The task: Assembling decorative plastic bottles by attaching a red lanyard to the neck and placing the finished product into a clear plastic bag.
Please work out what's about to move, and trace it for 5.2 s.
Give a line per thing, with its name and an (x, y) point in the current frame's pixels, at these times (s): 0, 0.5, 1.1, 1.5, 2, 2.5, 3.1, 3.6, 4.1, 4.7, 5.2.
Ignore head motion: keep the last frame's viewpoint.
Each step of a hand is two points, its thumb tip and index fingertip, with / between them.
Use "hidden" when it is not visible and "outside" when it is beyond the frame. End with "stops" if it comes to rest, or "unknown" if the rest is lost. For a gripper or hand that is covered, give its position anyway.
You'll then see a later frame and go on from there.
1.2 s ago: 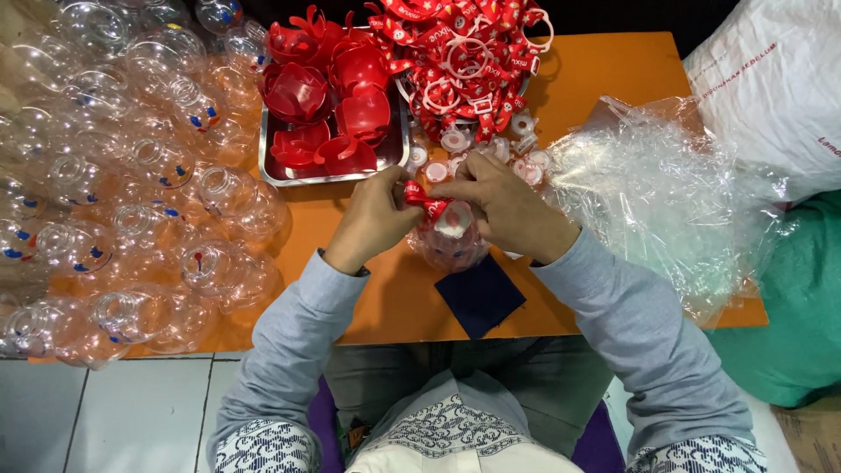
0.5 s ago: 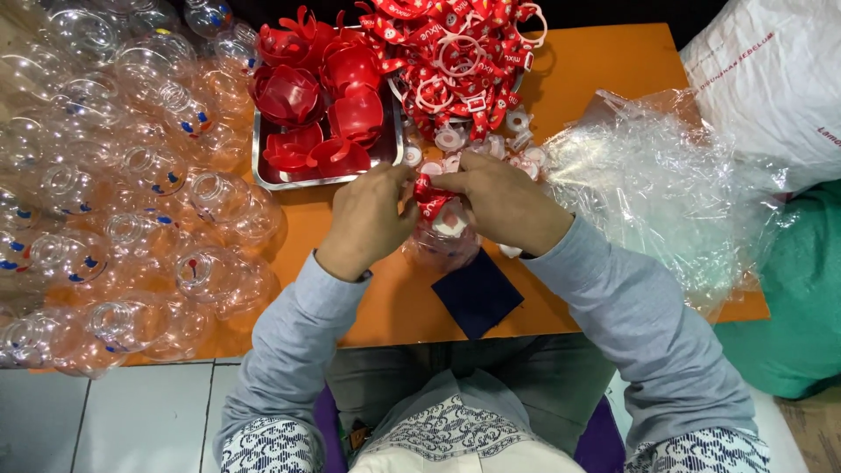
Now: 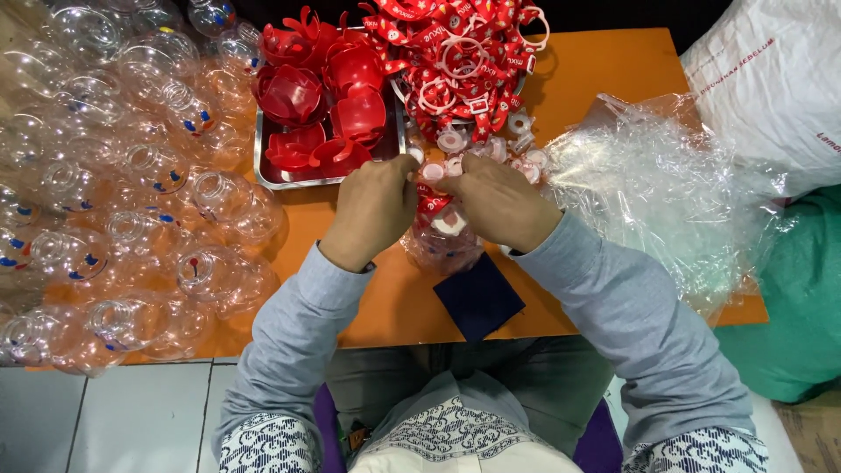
clear plastic bag: (442, 250) (442, 242) (445, 236) (460, 210) (465, 208) (465, 207) (460, 214) (457, 214) (442, 218) (439, 221) (456, 214)
left hand: (405, 190)/(411, 183) (415, 187)/(419, 163) (433, 172)/(438, 142) (454, 193)/(455, 150) (452, 197)/(466, 171) (456, 196)/(468, 173) (452, 178)/(455, 167) (434, 176)/(445, 171) (433, 171)/(447, 160) (420, 173)/(440, 157) (412, 167)/(444, 140)
right hand: (453, 209)/(448, 202) (459, 193)/(440, 169) (459, 197)/(455, 174) (473, 191)/(499, 155) (496, 183)/(488, 147) (497, 184)/(488, 148) (474, 201)/(470, 195) (480, 201)/(475, 185) (444, 251)/(448, 235) (442, 257)/(456, 224) (468, 226)/(464, 174)

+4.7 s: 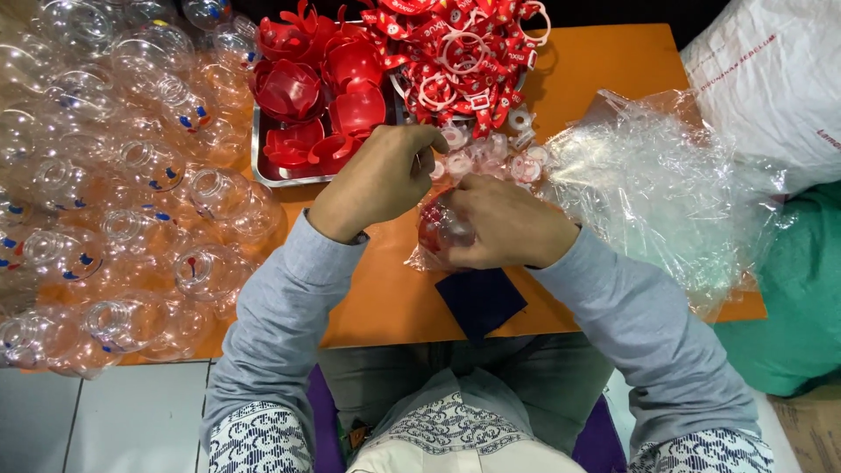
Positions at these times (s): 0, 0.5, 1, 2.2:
clear bottle with white cap and red lanyard: (445, 229) (455, 226) (456, 227) (465, 227)
clear plastic bag: (442, 221) (460, 214) (466, 213) (476, 217)
left hand: (423, 173)/(444, 156) (415, 166)/(448, 140) (407, 189)/(409, 194) (453, 271)/(413, 173)
right hand: (445, 257)/(458, 224) (472, 226)/(468, 174) (512, 211)/(515, 205) (487, 242)/(502, 212)

